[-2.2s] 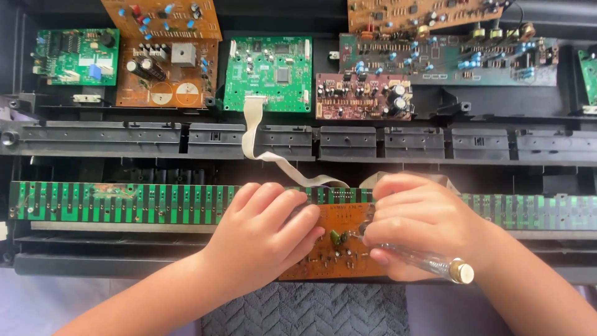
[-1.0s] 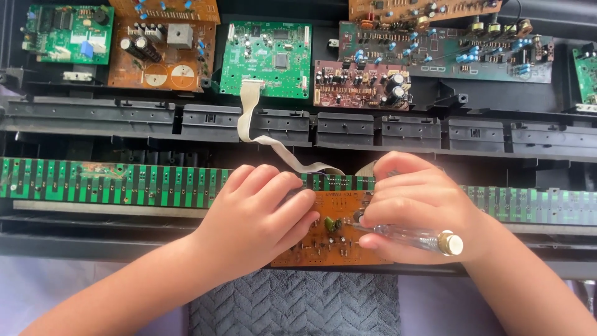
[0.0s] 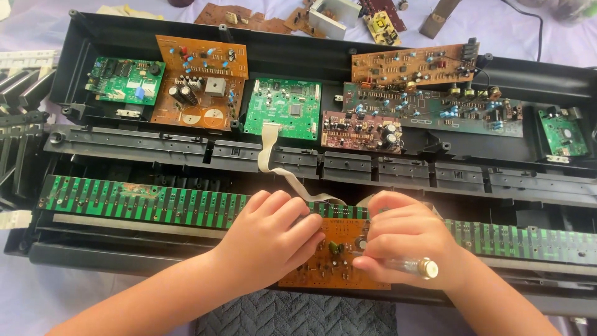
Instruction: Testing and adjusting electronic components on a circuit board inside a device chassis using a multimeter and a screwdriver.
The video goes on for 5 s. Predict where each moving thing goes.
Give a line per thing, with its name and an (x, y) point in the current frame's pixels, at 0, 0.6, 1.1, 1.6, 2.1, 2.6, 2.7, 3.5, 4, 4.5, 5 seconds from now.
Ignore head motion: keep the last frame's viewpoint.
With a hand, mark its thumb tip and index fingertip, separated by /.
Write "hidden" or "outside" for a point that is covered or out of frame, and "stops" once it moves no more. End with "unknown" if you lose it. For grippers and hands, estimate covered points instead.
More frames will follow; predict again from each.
clear tester screwdriver with gold cap: (394, 263) (400, 268) (409, 254) (411, 254) (413, 259) (420, 262) (421, 259) (424, 244) (408, 267) (407, 270) (408, 263)
left hand: (318, 232)/(316, 223) (325, 238)/(317, 222) (327, 242)/(318, 223) (326, 241)/(317, 223) (324, 241)/(316, 223) (323, 238)/(319, 217) (324, 241)/(321, 215) (324, 243)/(323, 220) (322, 240)/(324, 220) (321, 239)/(322, 220) (322, 238)/(325, 215)
right hand: (351, 260)/(372, 261) (355, 263)/(377, 263) (367, 250)/(387, 257) (368, 248)/(396, 259) (364, 248)/(386, 256) (369, 245)/(389, 254) (373, 243)/(391, 253) (388, 227)/(414, 243) (372, 245)/(394, 255) (370, 251)/(390, 259) (371, 244)/(394, 255)

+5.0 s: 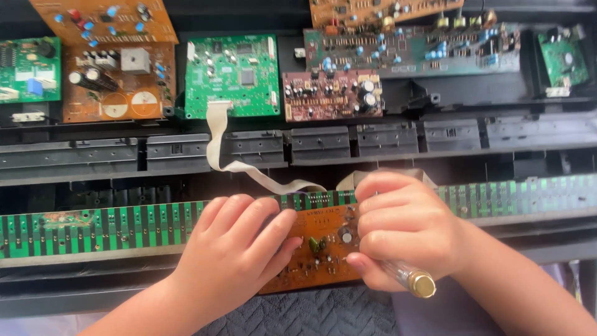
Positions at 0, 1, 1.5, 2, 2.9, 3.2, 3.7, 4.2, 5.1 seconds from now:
clear tester screwdriver with gold cap: (394, 268) (403, 269) (387, 272) (389, 271) (383, 262) (379, 263) (386, 259) (376, 265) (380, 263)
right hand: (348, 249)/(376, 258) (347, 256)/(372, 263) (340, 265)/(368, 268) (339, 263)/(363, 265) (338, 269)/(379, 264) (336, 270)/(376, 267) (342, 257)/(379, 262) (337, 267)/(379, 269) (341, 256)/(379, 265)

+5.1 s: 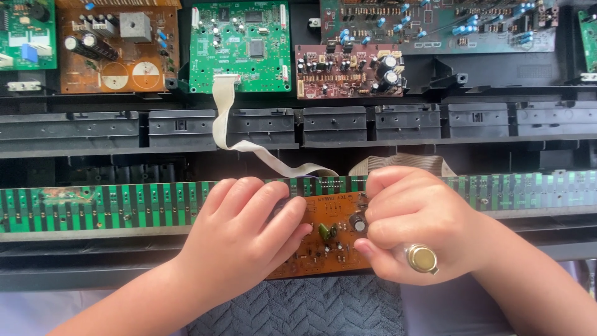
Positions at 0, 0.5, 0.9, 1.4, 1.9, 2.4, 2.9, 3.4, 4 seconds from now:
clear tester screwdriver with gold cap: (403, 252) (398, 271) (398, 272) (393, 272) (400, 276) (402, 276) (395, 278) (384, 280) (372, 284)
left hand: (302, 219)/(302, 199) (304, 221)/(300, 200) (303, 222)/(298, 201) (303, 222)/(297, 201) (304, 220)/(296, 202) (304, 220)/(296, 202) (303, 220)/(295, 201) (303, 220)/(295, 201) (302, 236)/(299, 199)
right hand: (360, 241)/(402, 254) (340, 283)/(371, 273) (337, 273)/(367, 270) (337, 276)/(369, 277) (340, 273)/(363, 272) (342, 268)/(369, 274) (336, 279)/(355, 277) (326, 290)/(342, 283) (319, 293)/(335, 279)

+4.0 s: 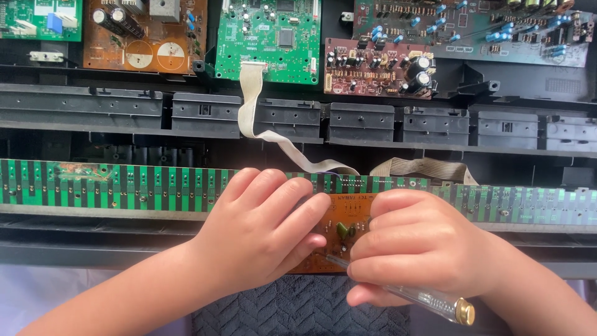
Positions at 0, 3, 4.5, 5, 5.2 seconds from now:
clear tester screwdriver with gold cap: (401, 288) (406, 264) (401, 275) (393, 256) (398, 257)
right hand: (344, 293)/(361, 279) (370, 267)/(381, 263) (362, 274)/(370, 268) (362, 265)/(371, 252) (365, 264)/(373, 251)

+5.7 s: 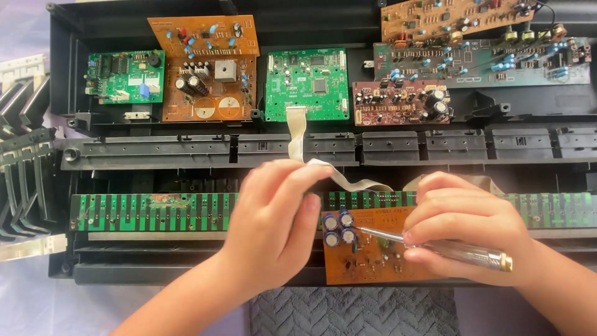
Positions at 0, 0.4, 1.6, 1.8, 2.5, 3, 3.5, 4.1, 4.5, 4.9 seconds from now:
clear tester screwdriver with gold cap: (437, 247) (427, 252) (455, 227) (459, 213) (449, 200) (449, 209) (480, 205) (474, 212) (463, 216) (443, 232)
orange circuit board with green and blue capacitors: (382, 245) (379, 245) (379, 246) (379, 246) (380, 247) (385, 248) (383, 252) (379, 253) (379, 259) (381, 260)
left hand: (316, 204)/(332, 178) (362, 245)/(361, 192) (364, 248)/(357, 196) (365, 249)/(356, 197) (365, 249)/(350, 204) (373, 249)/(354, 216) (376, 256)/(355, 233) (374, 254)/(354, 228) (374, 261)/(354, 230) (374, 256)/(356, 226)
right hand: (405, 261)/(410, 246) (397, 264)/(403, 250) (430, 227)/(431, 231) (433, 206)/(433, 224) (423, 207)/(435, 205) (436, 229)/(445, 211) (456, 214)/(472, 210) (456, 245)/(473, 218) (448, 245)/(448, 214) (423, 261)/(434, 226)

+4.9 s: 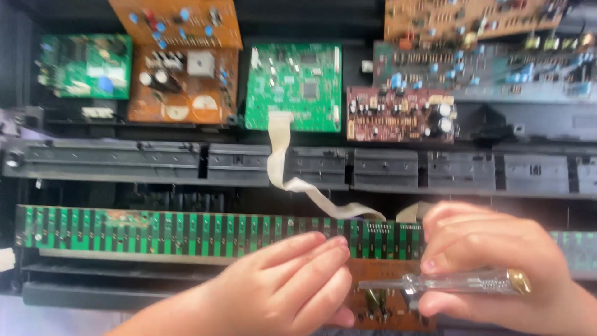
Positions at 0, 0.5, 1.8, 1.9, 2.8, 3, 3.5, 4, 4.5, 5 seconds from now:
clear tester screwdriver with gold cap: (444, 284) (453, 274) (434, 329) (432, 331) outside outside (434, 314) (441, 294) (440, 297) (442, 300)
left hand: (361, 306)/(342, 272) (355, 310)/(335, 270) (347, 324)/(346, 252) (348, 324)/(345, 252) (345, 303)/(342, 255) (346, 314)/(343, 254) (346, 306)/(351, 251) (347, 308)/(352, 251) (348, 306)/(353, 253) (351, 301)/(350, 252)
right hand: (418, 315)/(434, 276) (425, 286)/(441, 275) (405, 335)/(404, 320) outside/(404, 325) outside outside (424, 323)/(400, 301) (434, 296)/(417, 291) (431, 300)/(413, 294) (433, 309)/(417, 295)

